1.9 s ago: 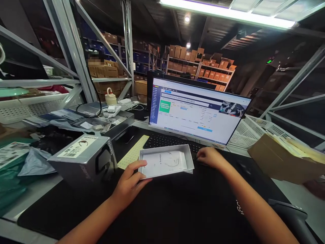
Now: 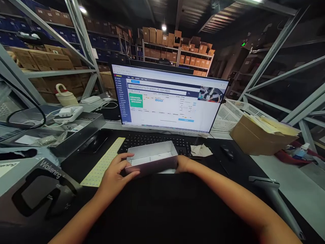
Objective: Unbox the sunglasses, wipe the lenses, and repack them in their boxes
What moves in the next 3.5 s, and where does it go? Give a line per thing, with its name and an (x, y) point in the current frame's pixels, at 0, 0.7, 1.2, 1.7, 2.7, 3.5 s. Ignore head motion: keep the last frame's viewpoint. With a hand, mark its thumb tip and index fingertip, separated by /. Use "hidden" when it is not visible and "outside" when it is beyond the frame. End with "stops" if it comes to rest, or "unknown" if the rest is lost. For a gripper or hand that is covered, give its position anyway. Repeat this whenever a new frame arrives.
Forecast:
gray open box tray: (152, 158) (151, 164) (152, 163) (149, 167) stops
small printed card: (168, 171) (185, 142) (154, 168) (154, 168) hidden hidden
black glasses case: (167, 187) (167, 187) (167, 187) (173, 198) (164, 205) (114, 196)
left hand: (138, 169)/(132, 172) (134, 172)/(128, 177) (137, 174)/(138, 163) (167, 215)/(169, 177) (154, 243)/(155, 180) (130, 179)/(126, 165)
right hand: (177, 176)/(173, 170) (198, 144)/(197, 144) (187, 185)/(181, 163) (185, 196)/(174, 175) (180, 164)/(180, 162) (151, 212)/(166, 226)

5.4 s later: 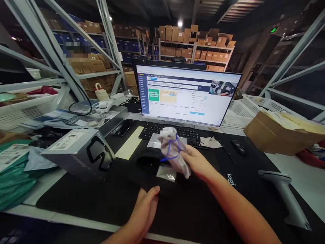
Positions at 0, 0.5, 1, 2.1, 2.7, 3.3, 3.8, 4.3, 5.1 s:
black glasses case: (151, 173) (171, 180) stops
gray drawstring pouch: (174, 152) (195, 161) (174, 165) (171, 159) (175, 163) (163, 149) (143, 160) (127, 160) (127, 160)
red sunglasses: hidden hidden hidden hidden hidden (187, 148) (200, 143) (192, 147) (175, 128)
left hand: (160, 183)/(157, 186) (162, 209)/(162, 206) (167, 162)/(170, 154) (155, 158)/(158, 151) (164, 169)/(162, 154) (150, 147)/(149, 143) (139, 142)/(137, 135) (178, 159)/(189, 148) (168, 125)/(173, 129)
right hand: (177, 152)/(176, 152) (193, 146)/(192, 150) (176, 172)/(174, 154) (181, 161)/(178, 156) (185, 162)/(181, 165) (190, 151)/(186, 148) (212, 135)/(211, 133) (205, 140)/(205, 142) (198, 147)/(194, 145)

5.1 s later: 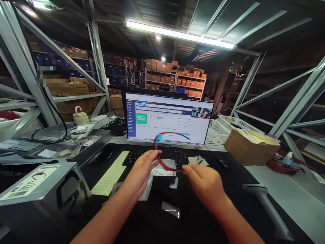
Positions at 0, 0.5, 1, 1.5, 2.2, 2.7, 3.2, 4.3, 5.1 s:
red sunglasses: (165, 152) (179, 166) (170, 165) (166, 160) (171, 160) (167, 161) (173, 165) (172, 169) (166, 177)
light gray cleaning cloth: (198, 161) (198, 161) (198, 161) (194, 160) (200, 151) (167, 178) (183, 166) (182, 170) (211, 160)
left hand: (159, 150)/(163, 153) (172, 174)/(172, 157) (163, 169)/(166, 157) (163, 166)/(164, 158) (167, 166)/(167, 151) (168, 176)/(163, 150) (172, 176)/(173, 153) (172, 178)/(176, 154) (154, 183)/(173, 162)
right hand: (187, 170)/(184, 168) (205, 158)/(200, 159) (207, 157)/(205, 156) (196, 158)/(199, 161) (202, 144)/(196, 147) (169, 179)/(164, 183) (176, 166)/(184, 167) (181, 166)/(194, 176) (217, 156)/(220, 143)

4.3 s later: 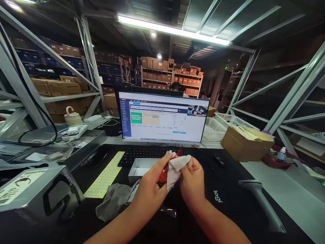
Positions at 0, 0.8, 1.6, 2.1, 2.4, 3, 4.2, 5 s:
red sunglasses: (167, 169) (160, 178) (168, 182) (168, 188) (168, 188) (164, 184) (167, 188) (155, 178)
light gray cleaning cloth: (176, 170) (203, 159) (166, 191) (169, 200) (169, 201) (166, 203) (166, 187) (162, 193)
left hand: (167, 178)/(170, 154) (148, 184)/(167, 162) (165, 184)/(172, 171) (163, 185)/(170, 179) (161, 186)/(172, 178) (157, 184)/(169, 174) (167, 184)/(173, 181) (150, 171)/(161, 166)
right hand: (175, 166)/(188, 176) (212, 154)/(215, 142) (175, 185)/(169, 178) (178, 192)/(189, 188) (180, 196)/(190, 187) (177, 201)/(189, 185) (177, 189)/(189, 189) (175, 188)/(190, 190)

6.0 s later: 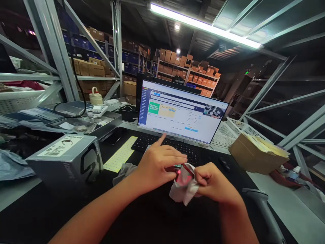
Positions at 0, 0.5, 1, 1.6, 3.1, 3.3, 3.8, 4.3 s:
red sunglasses: (181, 171) (185, 149) (192, 151) (190, 166) (193, 168) (184, 166) (185, 183) (192, 189)
light gray cleaning cloth: (184, 186) (186, 174) (189, 169) (201, 168) (214, 166) (230, 172) (194, 186) (204, 187)
left hand: (174, 166)/(189, 164) (176, 159)/(188, 147) (185, 172)/(187, 160) (185, 172)/(193, 166) (178, 161)/(184, 163) (177, 163)/(181, 162) (189, 180)/(187, 178) (191, 183)/(188, 179)
right hand: (190, 188)/(207, 185) (193, 166)/(208, 174) (189, 174)/(205, 183) (202, 158)/(215, 167) (224, 150)/(228, 159) (238, 161)/(253, 170) (194, 182)/(206, 183) (205, 192)/(221, 182)

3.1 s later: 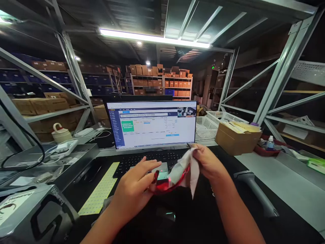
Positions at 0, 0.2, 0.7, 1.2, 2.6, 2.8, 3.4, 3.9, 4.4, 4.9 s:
red sunglasses: (169, 180) (160, 181) (164, 199) (170, 203) (167, 193) (163, 193) (161, 195) (146, 166) (156, 180) (138, 169)
light gray cleaning cloth: (188, 169) (204, 169) (174, 198) (183, 195) (207, 161) (206, 172) (185, 200) (193, 177) (164, 193) (177, 212)
left hand: (152, 178)/(159, 178) (151, 180)/(156, 178) (168, 194)/(167, 191) (168, 197)/(166, 194) (164, 196)/(160, 189) (161, 198)/(156, 187) (160, 204)/(155, 189) (138, 190)/(139, 172) (138, 197)/(152, 180) (126, 181)/(138, 172)
right hand: (190, 152)/(201, 157) (206, 157)/(223, 160) (174, 193)/(184, 190) (186, 200)/(197, 184) (212, 163)/(227, 160) (211, 171)/(226, 167) (184, 203)/(201, 187) (191, 175)/(201, 165) (162, 188)/(175, 180) (165, 206)/(179, 185)

